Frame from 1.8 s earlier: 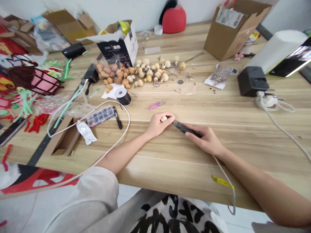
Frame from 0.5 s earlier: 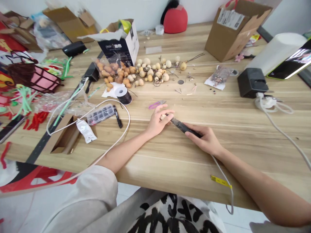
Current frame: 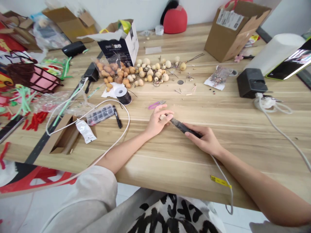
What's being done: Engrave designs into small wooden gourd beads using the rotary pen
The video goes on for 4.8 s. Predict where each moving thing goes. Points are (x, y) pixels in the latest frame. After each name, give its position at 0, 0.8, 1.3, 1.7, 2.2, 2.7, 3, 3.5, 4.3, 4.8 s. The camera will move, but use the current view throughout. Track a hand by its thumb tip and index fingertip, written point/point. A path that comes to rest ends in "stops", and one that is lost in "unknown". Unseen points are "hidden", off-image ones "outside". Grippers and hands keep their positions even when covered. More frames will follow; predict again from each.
small pale gourd: (163, 117) (163, 117) (163, 117) (163, 118) (163, 118) (162, 116) (163, 115) (163, 117) (163, 112) (168, 114)
left hand: (173, 115)/(173, 115) (173, 114)/(173, 115) (172, 113)/(173, 113) (173, 115)/(173, 116) (174, 116)/(173, 118) (171, 112)/(172, 116) (164, 105)/(166, 107) (165, 104)/(163, 112) (168, 109)/(165, 105) (177, 118)/(173, 109)
right hand: (186, 133)/(180, 124) (186, 133)/(180, 124) (186, 133)/(180, 125) (185, 133)/(180, 125) (186, 133)/(180, 125) (186, 132)/(181, 124) (187, 130)/(182, 121) (185, 133)/(183, 120) (187, 131)/(185, 121) (189, 133)/(187, 121)

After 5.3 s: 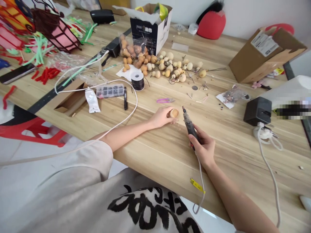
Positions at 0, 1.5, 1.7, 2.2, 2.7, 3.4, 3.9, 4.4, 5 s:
left hand: (181, 121)/(178, 114) (175, 117)/(178, 109) stops

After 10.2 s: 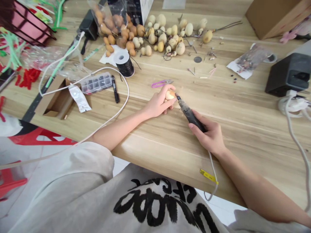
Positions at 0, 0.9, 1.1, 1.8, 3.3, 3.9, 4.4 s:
left hand: (176, 101)/(175, 92) (177, 102)/(176, 95) (177, 102)/(176, 95) (178, 105)/(176, 98) (177, 104)/(174, 97) (172, 98)/(175, 92) (176, 98)/(176, 95)

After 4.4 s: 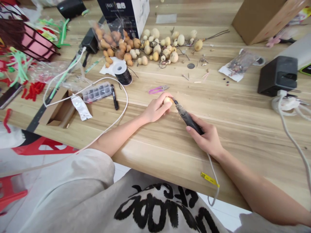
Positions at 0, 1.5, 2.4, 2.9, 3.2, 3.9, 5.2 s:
left hand: (172, 102)/(173, 99) (175, 109)/(173, 102) (175, 111)/(173, 104) stops

